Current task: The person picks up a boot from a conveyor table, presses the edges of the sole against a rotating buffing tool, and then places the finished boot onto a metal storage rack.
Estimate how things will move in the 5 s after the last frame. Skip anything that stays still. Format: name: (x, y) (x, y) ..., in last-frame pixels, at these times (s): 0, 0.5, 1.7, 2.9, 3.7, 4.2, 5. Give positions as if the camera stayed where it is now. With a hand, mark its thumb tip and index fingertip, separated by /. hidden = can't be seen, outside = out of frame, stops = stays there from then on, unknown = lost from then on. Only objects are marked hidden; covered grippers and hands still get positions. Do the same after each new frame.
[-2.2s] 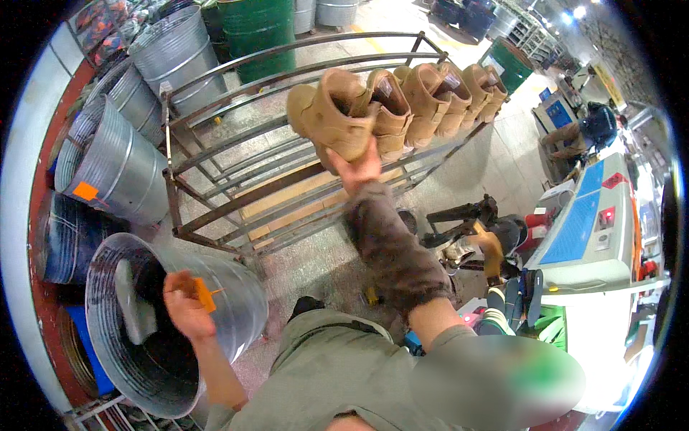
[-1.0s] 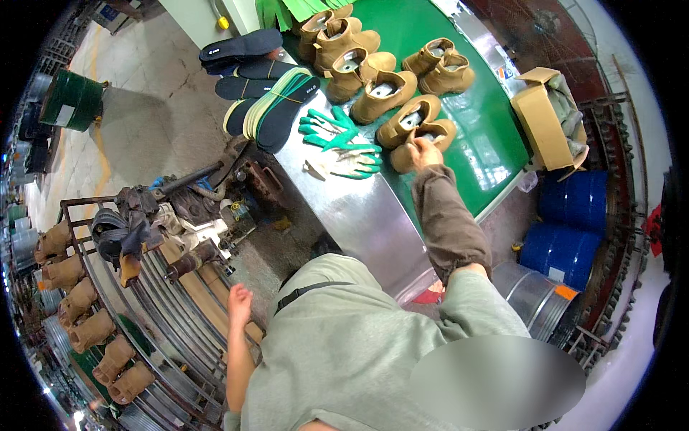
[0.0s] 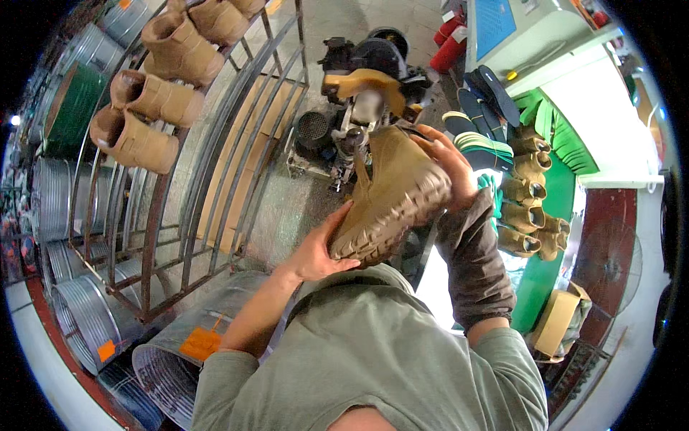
tan suede boot: (390, 196) (356, 175) (347, 174) (364, 176) (410, 232) (318, 200) (110, 227)
grey-green shoe last: hidden hidden hidden hidden (391, 147) (201, 317) hidden
left hand: (359, 265)/(351, 201) (361, 210)/(341, 167) (343, 212)/(332, 170) (391, 224)/(382, 185) (394, 149)/(401, 148) (219, 342)/(216, 313) (270, 293)/(267, 306)
right hand: (440, 141)/(423, 127) (357, 89)/(372, 81) (346, 126)/(359, 96) (340, 112)/(361, 77) (419, 236)/(422, 219) (364, 199)/(359, 171) (290, 231)/(279, 199)

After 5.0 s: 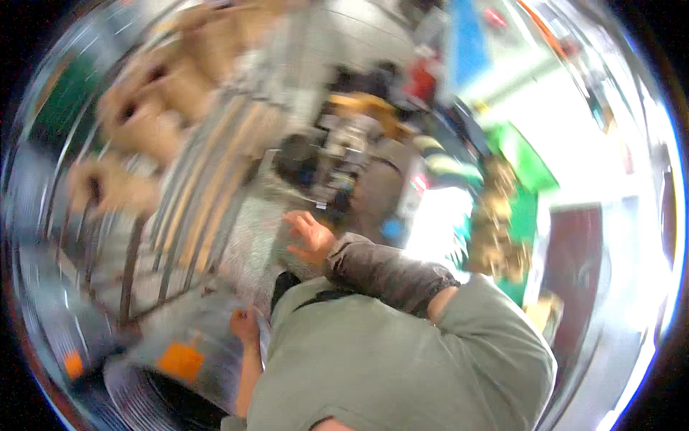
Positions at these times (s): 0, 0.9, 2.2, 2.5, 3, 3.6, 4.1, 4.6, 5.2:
tan suede boot: hidden (496, 270) (356, 183) (348, 178) (350, 174) (351, 179) (348, 185) (340, 192) (360, 181)
left hand: (252, 305)/(247, 317) (367, 235)/(365, 235) (356, 227)/(332, 182) (343, 228)/(322, 180) (345, 224)/(324, 175) (351, 204)/(328, 171) (349, 213)/(331, 175) (343, 221)/(320, 178) (375, 220)/(348, 192)
right hand: (293, 242)/(290, 210) (503, 269)/(502, 272) (370, 114)/(376, 119) (370, 118)/(371, 121) (374, 111)/(372, 116) (358, 105)/(361, 98) (351, 118)/(352, 109) (339, 154)/(354, 122) (342, 129)/(368, 110)

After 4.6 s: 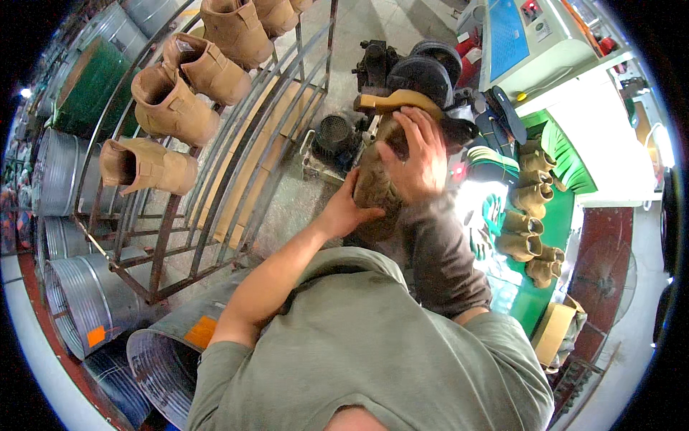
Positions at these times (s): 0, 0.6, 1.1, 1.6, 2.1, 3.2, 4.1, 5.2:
tan suede boot: (382, 183) (399, 173) (397, 198) (408, 242) (352, 205) (130, 215) stops
tan suede boot: (543, 272) (543, 272) (543, 272) (543, 272) (543, 272) (543, 272) (533, 290) (416, 189)
grey-green shoe last: hidden hidden (400, 128) (412, 166) (249, 305) hidden hidden hidden
left hand: (384, 213)/(362, 167) (416, 214)/(389, 182) (395, 247)/(380, 214) (402, 159)/(414, 160) (291, 321)/(278, 259) (291, 280)/(288, 269) (329, 231)/(330, 215) (384, 250)/(376, 192)
right hand: (385, 147)/(402, 115) (388, 120)/(415, 101) (399, 202)/(427, 171) (416, 250)/(419, 234) (372, 220)/(367, 190) (442, 231)/(454, 215) (533, 287)/(533, 292) (472, 140)/(446, 128)

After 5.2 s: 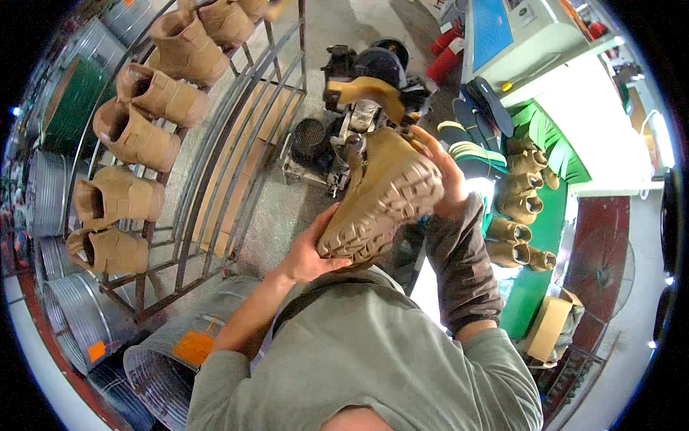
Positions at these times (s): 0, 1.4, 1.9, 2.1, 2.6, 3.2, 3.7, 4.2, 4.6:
tan suede boot: (382, 199) (349, 182) (347, 191) (347, 188) (362, 177) (347, 195) (362, 244) (470, 289) (454, 294)
grey-green shoe last: hidden hidden hidden hidden hidden hidden (377, 168) (392, 141) (366, 137)
left hand: (351, 266)/(340, 205) (353, 219)/(336, 175) (358, 229)/(337, 183) (362, 230)/(339, 184) (363, 228)/(345, 183) (339, 226)/(334, 193) (319, 255)/(324, 228) (385, 176)/(394, 170) (378, 123)/(384, 120)
right hand: (440, 141)/(412, 129) (359, 113)/(358, 100) (347, 152)/(353, 119) (347, 158)/(355, 120) (349, 126)/(351, 113) (345, 143)/(353, 134) (381, 255)/(396, 231) (457, 305)/(468, 303) (503, 290)/(515, 284)

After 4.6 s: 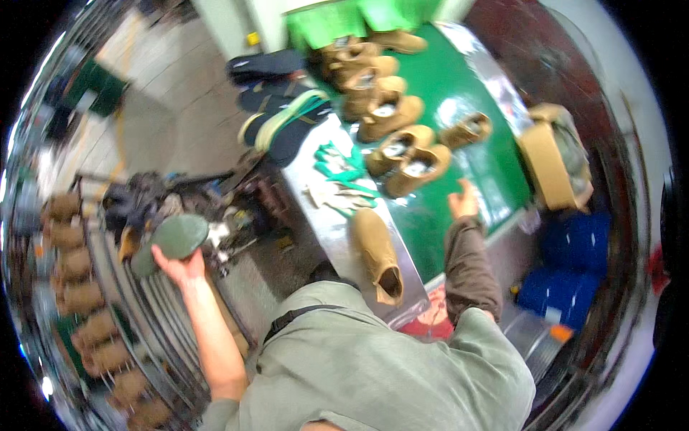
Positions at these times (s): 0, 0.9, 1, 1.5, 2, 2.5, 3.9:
tan suede boot: (465, 131) (486, 139) (484, 139) (268, 267) (166, 304) (161, 285) (160, 310)
left hand: (154, 241)/(167, 223) (214, 405)/(208, 407) (226, 343)/(216, 339) (219, 236)/(236, 222) (216, 336)/(185, 307) (210, 299)/(184, 282) (194, 308)/(178, 284)
right hand: (455, 197)/(462, 181) (491, 121)/(496, 118) (505, 119)/(508, 118) (362, 211)/(358, 183) (160, 222)/(166, 223) (140, 226)/(154, 212) (139, 251)/(131, 241)

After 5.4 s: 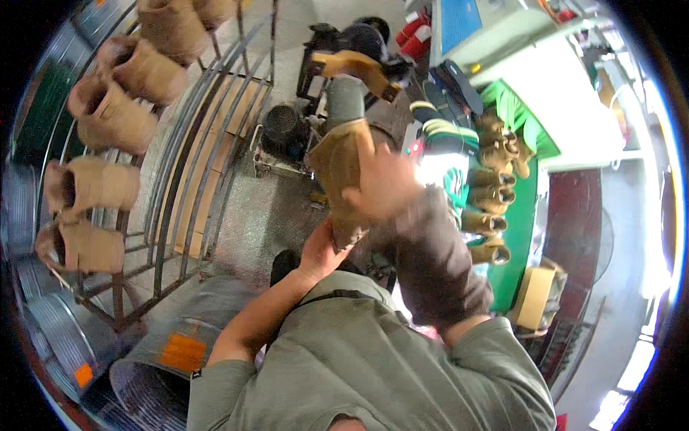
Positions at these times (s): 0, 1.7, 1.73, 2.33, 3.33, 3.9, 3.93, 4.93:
tan suede boot: (344, 178) (247, 223) (224, 220) (161, 225) stops
tan suede boot: (490, 253) (490, 253) (490, 253) (490, 253) (486, 264) (509, 245) (510, 245) (363, 111)
grey-green shoe last: (346, 105) (346, 105) (346, 105) (346, 105) (240, 372) hidden hidden hidden
left hand: (353, 247)/(335, 208) (142, 270)/(143, 271) (142, 270)/(142, 270) (234, 243)/(224, 230) (230, 388)/(208, 360) (428, 186)/(426, 173) (437, 186)/(435, 175) (370, 207)/(336, 161)
right hand: (358, 194)/(370, 151) (296, 239)/(293, 217) (270, 231)/(268, 210) (293, 250)/(287, 229) (474, 265)/(481, 270) (521, 250)/(518, 255) (524, 248)/(521, 254) (395, 90)/(381, 89)

